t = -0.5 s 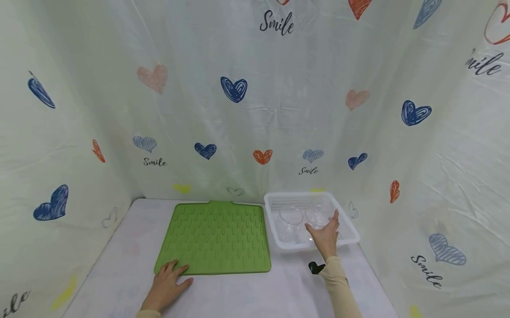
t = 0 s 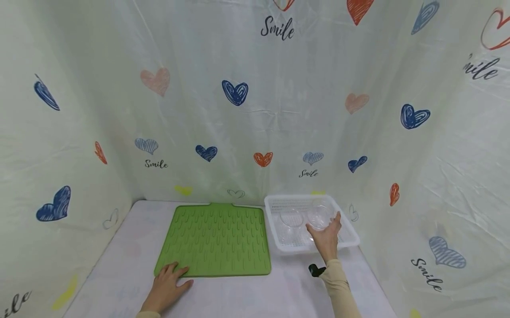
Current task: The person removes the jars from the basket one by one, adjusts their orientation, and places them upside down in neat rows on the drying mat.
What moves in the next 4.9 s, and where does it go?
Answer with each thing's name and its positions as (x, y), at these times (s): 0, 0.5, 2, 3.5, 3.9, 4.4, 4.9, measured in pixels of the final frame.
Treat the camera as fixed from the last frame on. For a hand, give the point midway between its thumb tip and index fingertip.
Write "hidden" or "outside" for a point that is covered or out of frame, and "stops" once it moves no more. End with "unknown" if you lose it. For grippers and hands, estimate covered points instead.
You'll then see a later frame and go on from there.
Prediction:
clear plastic jar: (320, 219) (322, 218) (265, 226) (239, 235) (237, 237) stops
left hand: (186, 278) (185, 279) (185, 280) (224, 230) (230, 233) (231, 234) (223, 231)
right hand: (323, 220) (322, 220) (264, 226) (233, 237) (232, 239) (230, 241) (228, 237)

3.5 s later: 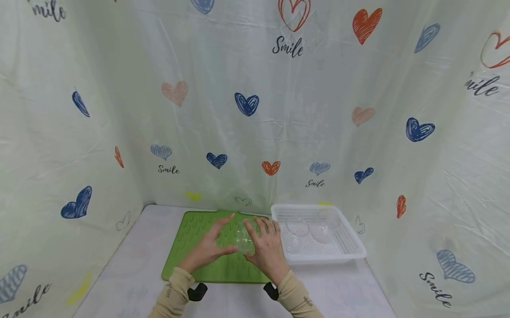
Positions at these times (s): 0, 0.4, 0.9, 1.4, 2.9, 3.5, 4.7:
clear plastic jar: (249, 237) (246, 238) (244, 239) (244, 236) (238, 237) (241, 229) (200, 219)
left hand: (232, 233) (238, 237) (239, 238) (231, 235) (216, 236) (196, 252) (184, 283)
right hand: (241, 241) (240, 243) (237, 245) (236, 240) (250, 228) (254, 222) (196, 217)

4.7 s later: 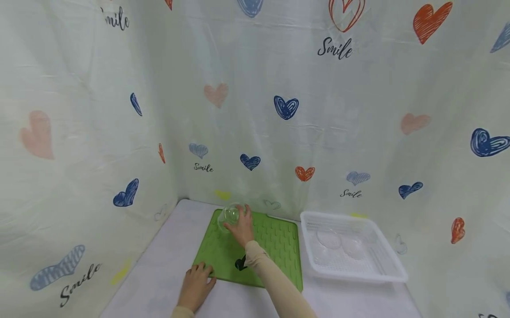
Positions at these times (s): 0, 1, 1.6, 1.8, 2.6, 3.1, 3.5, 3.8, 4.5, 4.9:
left hand: (211, 281) (213, 273) stops
right hand: (226, 217) (228, 220) (240, 230) (252, 236) (331, 246) (343, 246) (335, 244) (329, 244) (330, 242) (331, 237)

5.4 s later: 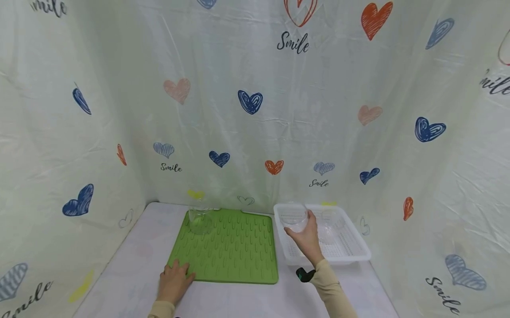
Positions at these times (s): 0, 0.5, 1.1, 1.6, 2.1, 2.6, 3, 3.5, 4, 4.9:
clear plastic jar: (296, 217) (270, 223) (257, 232) (251, 237) (250, 240) (249, 241) (252, 239) (251, 237) (251, 240) (253, 229)
left hand: (187, 274) (186, 276) (185, 263) (223, 233) (238, 239) (238, 238) (234, 237) (228, 235) (227, 238) (195, 262)
right hand: (295, 221) (272, 224) (256, 234) (250, 238) (248, 244) (246, 246) (253, 233) (278, 217) (263, 232) (267, 223)

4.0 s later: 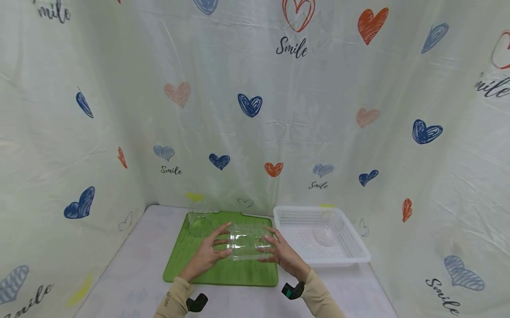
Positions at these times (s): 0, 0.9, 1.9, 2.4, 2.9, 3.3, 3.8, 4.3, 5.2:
clear plastic jar: (251, 242) (253, 231) (241, 220) (232, 221) stops
left hand: (227, 240) (196, 265) (191, 282) (191, 284) (191, 283) (192, 281) stops
right hand: (263, 233) (267, 225) (240, 215) (229, 220) (227, 223) (233, 220) (258, 221) (294, 226) (337, 233)

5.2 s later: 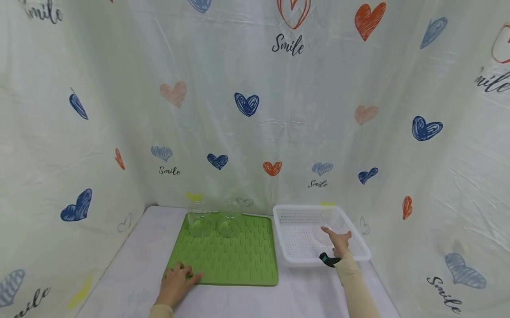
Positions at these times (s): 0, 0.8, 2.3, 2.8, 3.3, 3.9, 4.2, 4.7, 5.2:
clear plastic jar: (328, 228) (330, 225) (331, 219) (310, 221) (289, 225) (269, 235) (266, 239) (262, 240) (262, 237)
left hand: (193, 280) (193, 281) (193, 280) (192, 277) (200, 251) (247, 236) (255, 240) (253, 240) (244, 238)
right hand: (337, 232) (331, 232) (331, 224) (308, 224) (289, 229) (271, 238) (267, 243) (262, 245) (264, 232)

